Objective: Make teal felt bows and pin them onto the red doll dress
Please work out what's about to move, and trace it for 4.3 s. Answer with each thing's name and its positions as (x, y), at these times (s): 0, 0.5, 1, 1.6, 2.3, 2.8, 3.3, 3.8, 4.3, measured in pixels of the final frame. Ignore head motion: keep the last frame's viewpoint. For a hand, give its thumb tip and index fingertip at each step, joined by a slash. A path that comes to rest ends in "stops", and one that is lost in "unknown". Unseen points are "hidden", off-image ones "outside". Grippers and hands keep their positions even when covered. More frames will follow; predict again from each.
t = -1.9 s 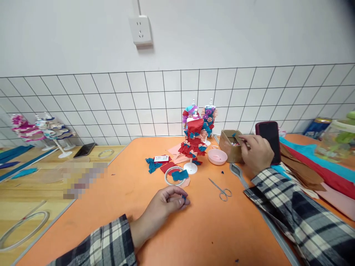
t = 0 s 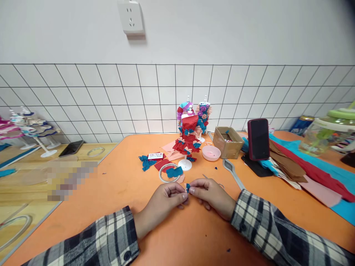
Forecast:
left hand: (191, 195)/(187, 198) (189, 194)/(188, 196) (189, 194)/(187, 195) (191, 194)/(189, 198) (192, 195)/(191, 193) (191, 193)/(188, 198) (190, 191)/(188, 195) (190, 194)/(189, 187) (191, 195)/(188, 197)
right hand: (187, 189)/(188, 193) (190, 192)/(191, 194) (190, 194)/(192, 195) (193, 194)/(194, 196) (189, 198)/(192, 197) (189, 195)/(191, 195) (193, 189)/(191, 189) (192, 193)/(193, 194) (191, 193)/(192, 194)

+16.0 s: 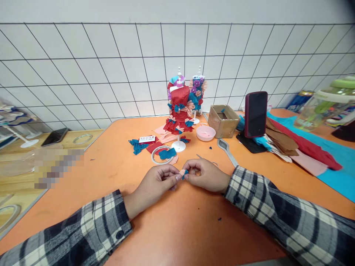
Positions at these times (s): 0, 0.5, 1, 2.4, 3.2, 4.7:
small teal and pink felt bow: (184, 174) (183, 172) (183, 174) (183, 174) (177, 170) (176, 167)
left hand: (185, 177)/(181, 179) (183, 174)/(178, 177) (184, 177)/(180, 180) (184, 175)/(179, 179) (176, 168)/(174, 173) (178, 167)/(175, 171)
right hand: (185, 178)/(184, 178) (211, 140)/(209, 141) (261, 124)/(256, 118) (251, 126)/(242, 126) (176, 167)/(175, 168) (177, 165)/(177, 164)

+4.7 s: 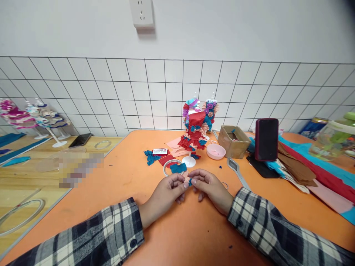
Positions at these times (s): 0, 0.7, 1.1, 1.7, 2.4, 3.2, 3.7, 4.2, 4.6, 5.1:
right hand: (191, 180)/(189, 179) (191, 180)/(190, 179) (194, 176)/(193, 176) (276, 149)/(273, 140) (264, 155)/(262, 145) unknown

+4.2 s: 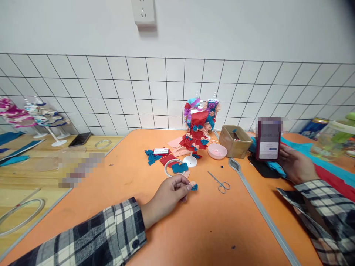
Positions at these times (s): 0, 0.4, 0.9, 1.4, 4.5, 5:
right hand: (282, 148)/(275, 143) (273, 150)/(272, 143) (278, 150)/(271, 142) (292, 138)/(287, 131) (280, 136)/(276, 133) (273, 142)/(268, 133)

